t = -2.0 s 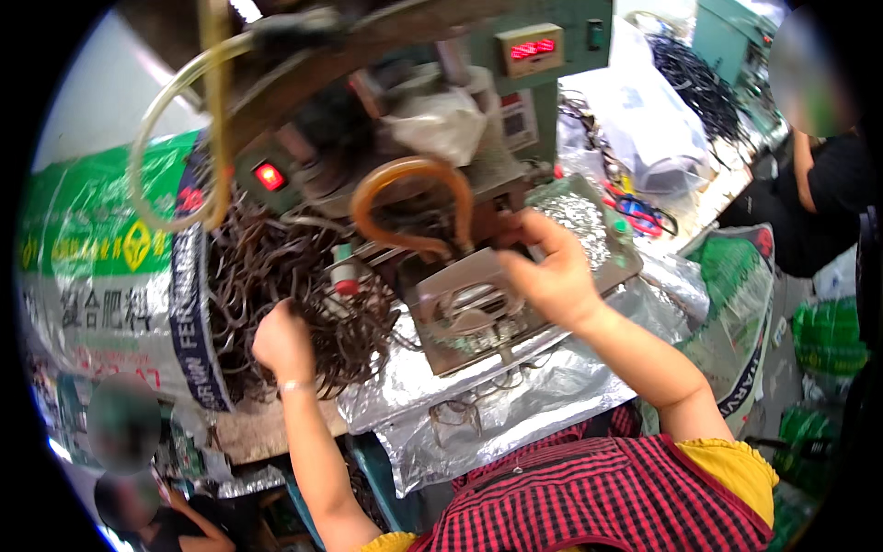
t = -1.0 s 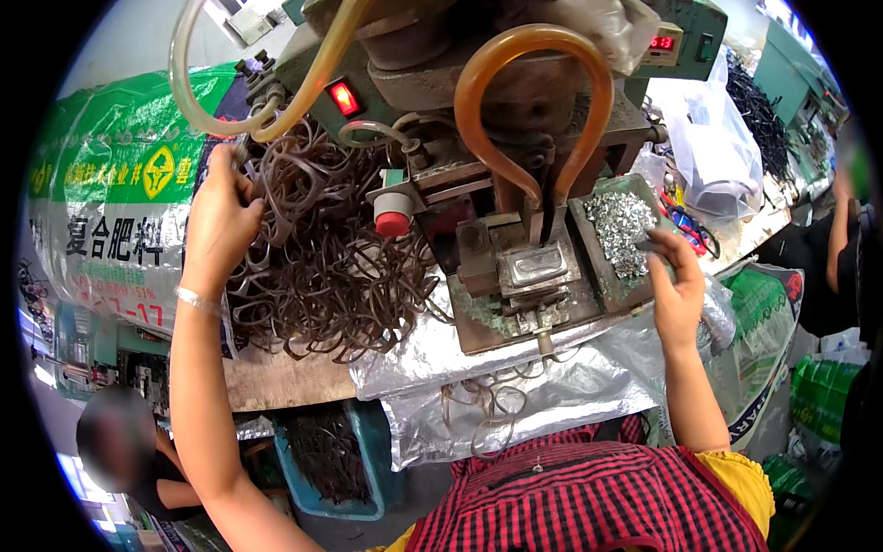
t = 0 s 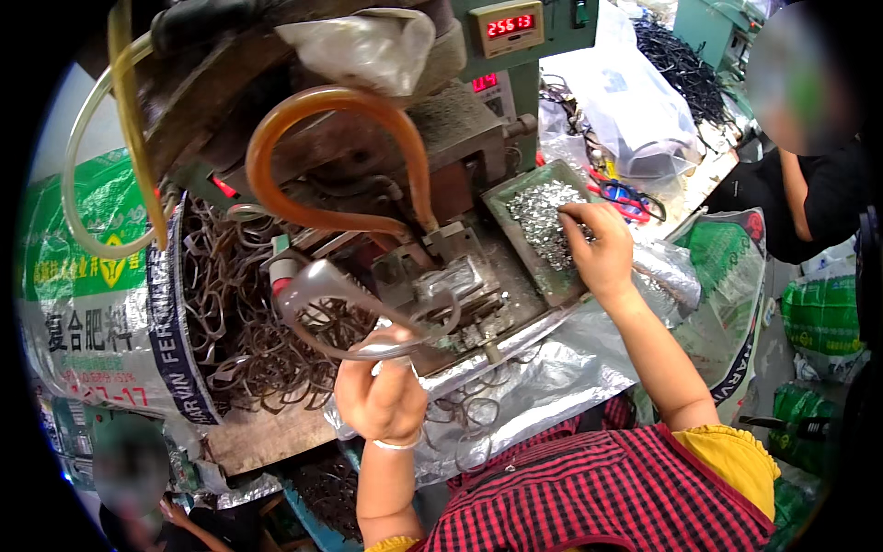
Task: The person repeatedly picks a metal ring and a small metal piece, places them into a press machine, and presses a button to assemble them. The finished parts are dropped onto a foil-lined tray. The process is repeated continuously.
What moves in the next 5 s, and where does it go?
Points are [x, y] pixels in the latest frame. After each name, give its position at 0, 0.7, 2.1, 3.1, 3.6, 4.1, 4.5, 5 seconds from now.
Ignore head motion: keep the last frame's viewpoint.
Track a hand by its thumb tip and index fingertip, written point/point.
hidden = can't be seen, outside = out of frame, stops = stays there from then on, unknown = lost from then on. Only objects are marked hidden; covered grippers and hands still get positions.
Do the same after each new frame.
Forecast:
brown plastic eyeglass frame: [362, 315] [431, 310] [520, 291] [520, 291] hidden hidden hidden hidden
brown plastic eyeglass frame: hidden hidden [242, 272] [223, 334] [421, 289] [433, 296] [515, 263] [515, 263]
left hand: [387, 346]/[392, 337] [448, 333]/[455, 329] [231, 289]/[227, 266] [241, 348]/[229, 328] [434, 317]/[455, 305] [436, 320]/[456, 318] [379, 289]/[323, 268] [284, 357]/[275, 380]
right hand: [568, 219]/[569, 210] [574, 197]/[576, 191] [638, 263]/[634, 252] [496, 283]/[481, 238] [555, 223]/[561, 217] [562, 203]/[565, 198] [582, 217]/[579, 206] [579, 214]/[574, 204]

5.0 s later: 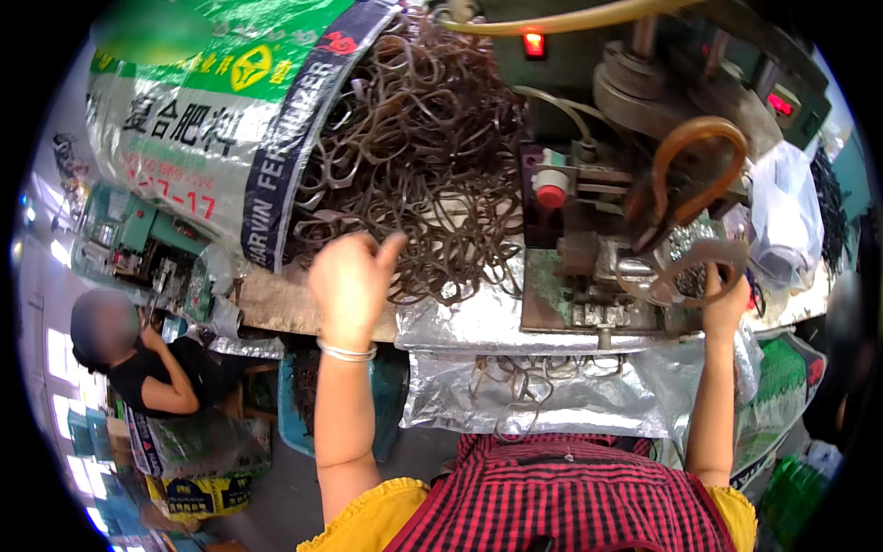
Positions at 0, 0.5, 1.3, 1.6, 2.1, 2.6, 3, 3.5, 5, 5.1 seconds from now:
brown plastic eyeglass frame: hidden [454, 237] [659, 248] [651, 270] [654, 278] [654, 278] [654, 278] [654, 278] hidden hidden
brown plastic eyeglass frame: hidden hidden hidden hidden hidden hidden [364, 143] [463, 210] [671, 275] [671, 275]
left hand: [395, 245]/[370, 263] [417, 255]/[411, 240] [589, 285]/[619, 283] [591, 289]/[615, 293] [556, 309]/[569, 295] [448, 234]/[454, 230] [390, 182]/[380, 164] [443, 230]/[430, 191] [387, 225]/[381, 206] [430, 205]/[425, 188]
right hand: [711, 263]/[711, 252] [655, 253]/[658, 234] [687, 272]/[697, 256] [704, 254]/[710, 250] [712, 258]/[714, 249] [701, 265]/[707, 255] [694, 288]/[694, 273] [643, 250]/[657, 209] [709, 270]/[712, 261] [704, 258]/[708, 250]

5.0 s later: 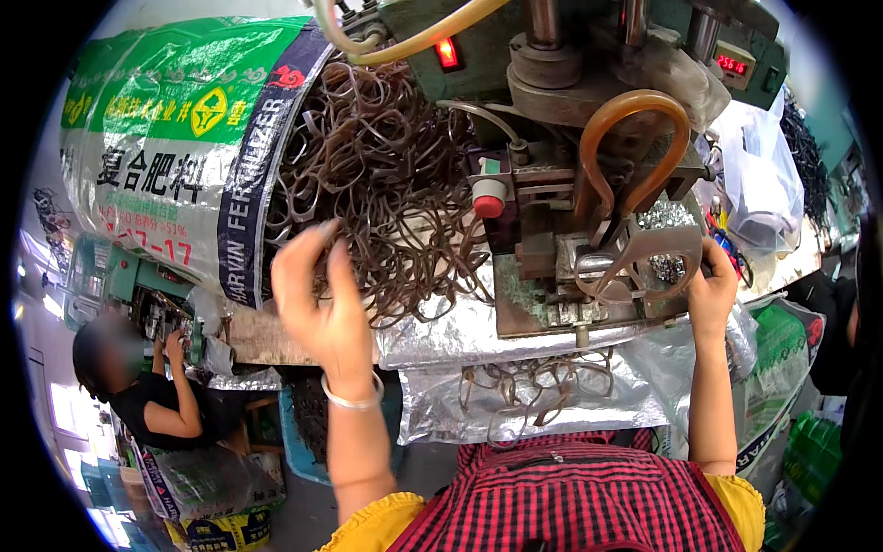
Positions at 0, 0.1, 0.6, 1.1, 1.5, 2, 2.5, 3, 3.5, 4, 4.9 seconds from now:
brown plastic eyeglass frame: hidden hidden hidden [420, 279] [359, 251] [516, 254] [555, 268] [635, 263] [635, 263] [635, 263] hidden
brown plastic eyeglass frame: hidden hidden hidden hidden hidden hidden hidden hidden hidden [370, 177] [588, 264]
left hand: [344, 253]/[336, 235] [386, 226]/[380, 210] [418, 306]/[411, 295] [436, 308]/[434, 307] [367, 265]/[356, 228] [550, 280]/[585, 275] [556, 294]/[586, 283] [401, 178]/[344, 146] [438, 252]/[459, 238] [334, 181]/[342, 170] [563, 291]/[594, 291]
right hand: [687, 250]/[690, 241] [680, 240]/[683, 230] [718, 296]/[716, 285] [610, 243]/[621, 207] [607, 260]/[615, 207] [667, 248]/[674, 245] [683, 231]/[686, 225] [678, 242]/[678, 231] [689, 276]/[688, 263] [614, 242]/[624, 200] [674, 258]/[684, 256]

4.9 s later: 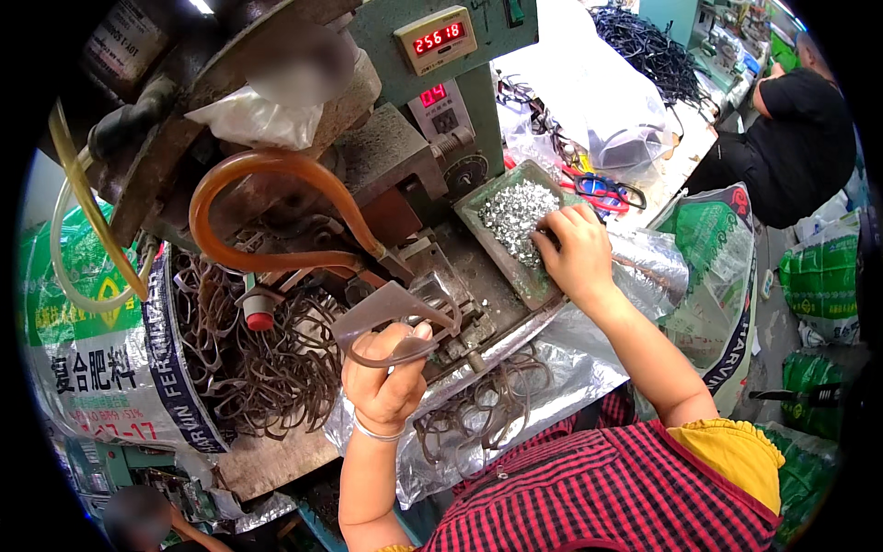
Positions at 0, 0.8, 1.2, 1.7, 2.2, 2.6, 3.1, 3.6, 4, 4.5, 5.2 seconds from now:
brown plastic eyeglass frame: [396, 323] [435, 258] [435, 258] [435, 258] [435, 258] hidden hidden hidden hidden hidden hidden
brown plastic eyeglass frame: hidden hidden hidden hidden hidden [359, 410] [361, 443] [233, 325] [302, 355] [393, 330] [448, 290]
silver foil sheet: [504, 400] [504, 400] [475, 431] [489, 415] stops
left hand: [417, 340]/[430, 334] [432, 500]/[409, 469] [469, 524]/[457, 511] [359, 367]/[348, 344] [327, 364]/[331, 349] [367, 399]/[332, 402] [369, 435]/[339, 425] [263, 343]/[225, 322] [338, 376]/[327, 363] [411, 339]/[417, 331] [404, 406]/[390, 397]
right hand: [541, 235]/[549, 228] [558, 212]/[551, 201] [522, 217]/[515, 204] [525, 270]/[515, 253] [420, 285]/[416, 239] [451, 268]/[452, 242] [523, 273]/[514, 254] [418, 289]/[416, 242] [487, 299]/[469, 249] [539, 230]/[547, 225] [525, 207]/[526, 197]

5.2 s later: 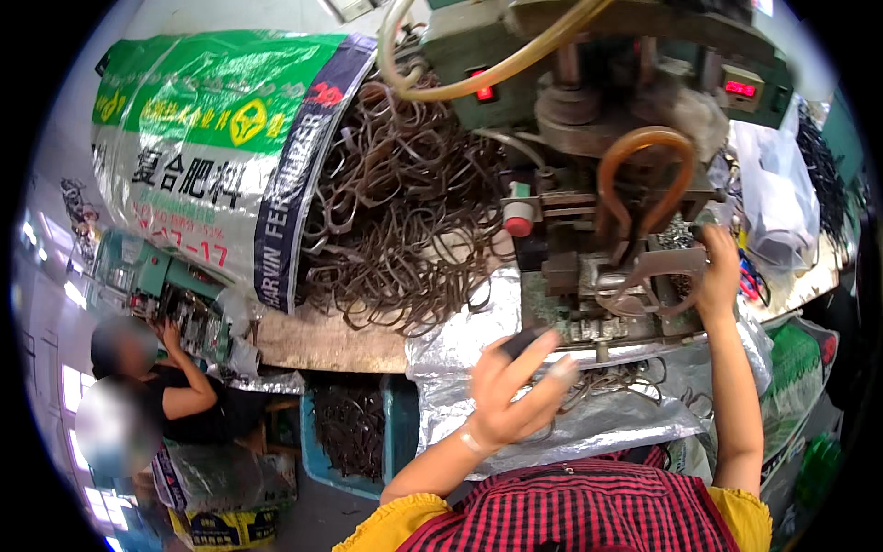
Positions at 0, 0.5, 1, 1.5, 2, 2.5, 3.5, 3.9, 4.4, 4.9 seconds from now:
brown plastic eyeglass frame: hidden hidden [389, 199] [422, 183] [545, 277] [634, 279] [631, 284] [631, 284] hidden hidden
brown plastic eyeglass frame: hidden hidden hidden hidden hidden hidden [422, 204] [447, 283] [462, 259] [465, 296]
left hand: [538, 359]/[540, 345] [387, 250]/[389, 249] [380, 241]/[375, 222] [457, 249]/[439, 213] [578, 305]/[604, 308] [571, 320]/[594, 315] [414, 215]/[411, 231] [438, 297]/[435, 287] [516, 290]/[516, 260] [537, 312]/[541, 287]
right hand: [695, 247]/[700, 239] [680, 252]/[683, 243] [671, 278]/[672, 261] [620, 265]/[629, 221] [689, 270]/[695, 259] [706, 253]/[706, 245] [730, 320]/[730, 309] [630, 262]/[638, 232] [636, 302]/[639, 239] [692, 266]/[697, 259]

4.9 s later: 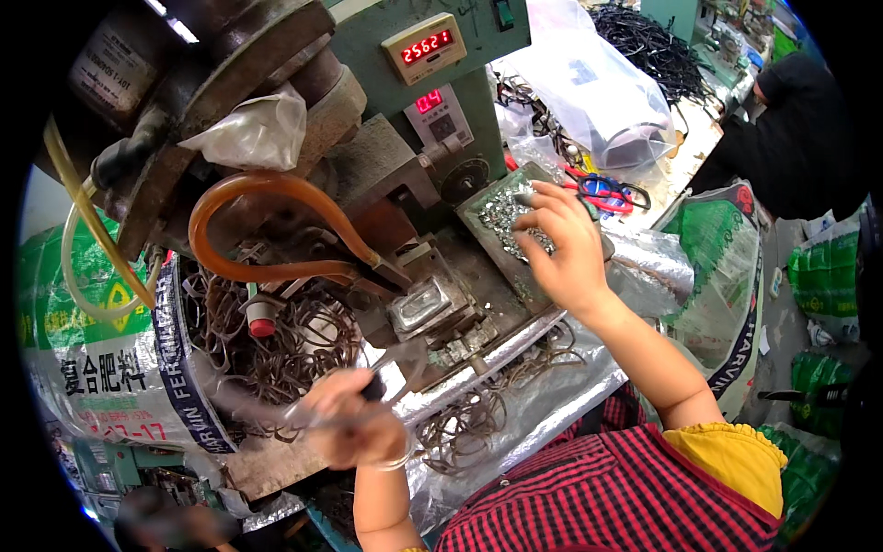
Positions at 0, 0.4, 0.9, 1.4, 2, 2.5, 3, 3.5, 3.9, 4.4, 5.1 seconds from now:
brown plastic eyeglass frame: [304, 393] [280, 359] [386, 338] [392, 335] [494, 277] [494, 277] [494, 277] [494, 277] hidden hidden hidden
brown plastic eyeglass frame: hidden hidden hidden hidden hidden hidden hidden [286, 355] [387, 300] [391, 325] [500, 262]
left hand: [356, 384]/[335, 368] [321, 383]/[291, 359] [407, 348]/[413, 351] [413, 349]/[421, 340] [253, 474]/[239, 463] [308, 398]/[302, 380] [306, 343]/[305, 341] [292, 379]/[292, 365] [405, 341]/[413, 330] [408, 343]/[422, 335] [316, 424]/[309, 414]
right hand: [523, 236]/[524, 227] [412, 309]/[414, 292] [553, 219]/[548, 210] [545, 203]/[543, 195] [540, 219]/[534, 210] [587, 237]/[583, 228] [444, 279]/[440, 245] [443, 319]/[427, 260] [548, 258]/[559, 233] [540, 216]/[544, 212] [533, 221]/[530, 211]

